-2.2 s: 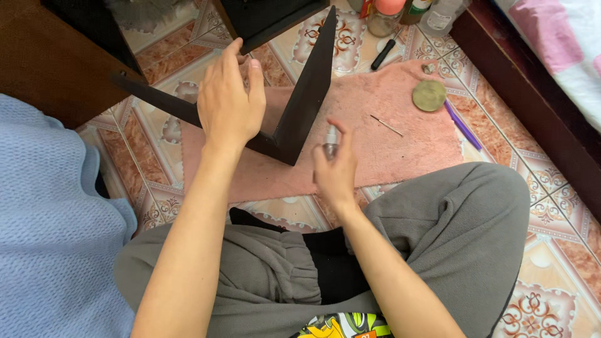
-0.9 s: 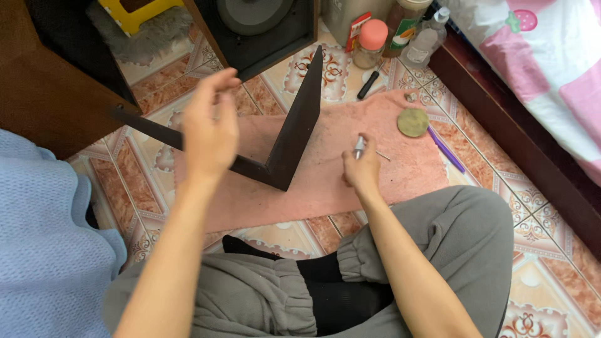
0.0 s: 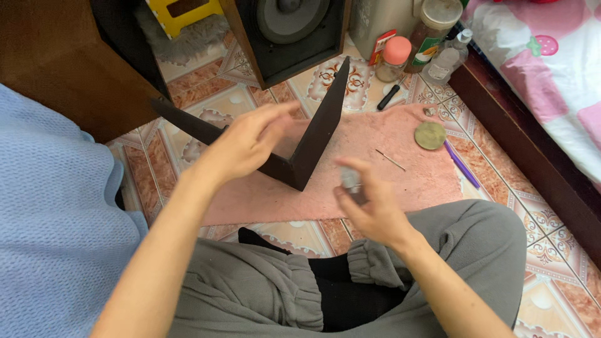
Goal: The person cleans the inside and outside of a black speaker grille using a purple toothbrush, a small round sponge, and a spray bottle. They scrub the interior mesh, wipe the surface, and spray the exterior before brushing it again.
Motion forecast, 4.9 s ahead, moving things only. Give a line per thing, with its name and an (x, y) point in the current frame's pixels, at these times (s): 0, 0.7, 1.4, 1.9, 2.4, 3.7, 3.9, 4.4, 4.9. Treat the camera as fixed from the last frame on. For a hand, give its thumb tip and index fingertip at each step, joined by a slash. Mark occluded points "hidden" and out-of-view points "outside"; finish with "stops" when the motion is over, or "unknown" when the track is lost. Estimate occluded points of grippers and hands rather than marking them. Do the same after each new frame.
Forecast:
black speaker grille: (299, 158) (299, 158) (299, 153) (314, 126) (324, 122) (283, 118) stops
small clear spray bottle: (352, 184) (387, 139) (401, 185) (436, 162) (367, 130) (375, 189) (361, 193) (397, 169) (362, 229)
left hand: (289, 125)/(303, 114) (246, 116)/(264, 102) (262, 153)/(261, 149) (273, 73)/(269, 100) (263, 112)/(273, 135) (210, 147)/(243, 146) (199, 148)/(227, 134) (197, 151)/(200, 122) (199, 150)/(200, 126)
right hand: (340, 198)/(340, 164) (372, 149)/(385, 125) (384, 192)/(392, 161) (394, 164)/(407, 117) (340, 127)/(347, 78) (345, 205)/(346, 181) (364, 199)/(374, 185) (380, 175)/(393, 155) (364, 241)/(362, 221)

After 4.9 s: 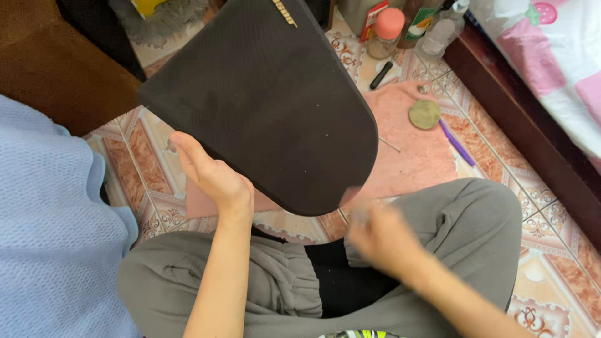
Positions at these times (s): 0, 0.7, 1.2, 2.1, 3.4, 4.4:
black speaker grille: (270, 103) (270, 110) (324, 134) (320, 165) (290, 82) (284, 85)
small clear spray bottle: (360, 216) (496, 132) (501, 146) (508, 165) stops
purple toothbrush: (455, 142) (455, 142) (455, 142) (339, 198) (335, 53) (308, 127)
left hand: (180, 140)/(180, 114) (177, 141)/(188, 110) (282, 125)/(283, 124) (322, 189)/(298, 187) (185, 98)/(209, 140) (160, 93)/(189, 125)
right hand: (361, 227)/(358, 207) (480, 144)/(494, 121) (465, 144)/(471, 131) (354, 204)/(352, 198) (344, 76)/(347, 86) (342, 122)/(341, 136)

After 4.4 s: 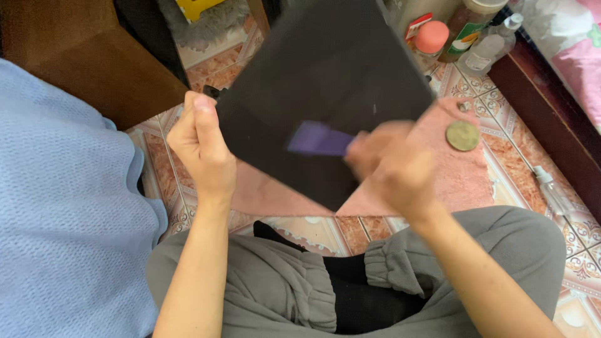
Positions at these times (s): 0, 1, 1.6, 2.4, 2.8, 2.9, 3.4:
black speaker grille: (319, 99) (311, 106) (300, 98) (276, 94) (247, 80) (235, 77) (231, 83)
purple toothbrush: (340, 144) (345, 193) (399, 170) (419, 144) (390, 168) (383, 169) (383, 184)
left hand: (200, 102)/(224, 133) (155, 101)/(196, 142) (145, 108)/(185, 152) (135, 112)/(141, 166) (101, 108)/(121, 159) (85, 102)/(133, 117) (73, 98)/(148, 75)
right hand: (376, 140)/(374, 154) (396, 169)/(395, 172) (424, 182)/(419, 186) (423, 155)/(428, 157) (399, 176)/(395, 185) (388, 178)/(390, 181) (392, 193)/(392, 197)

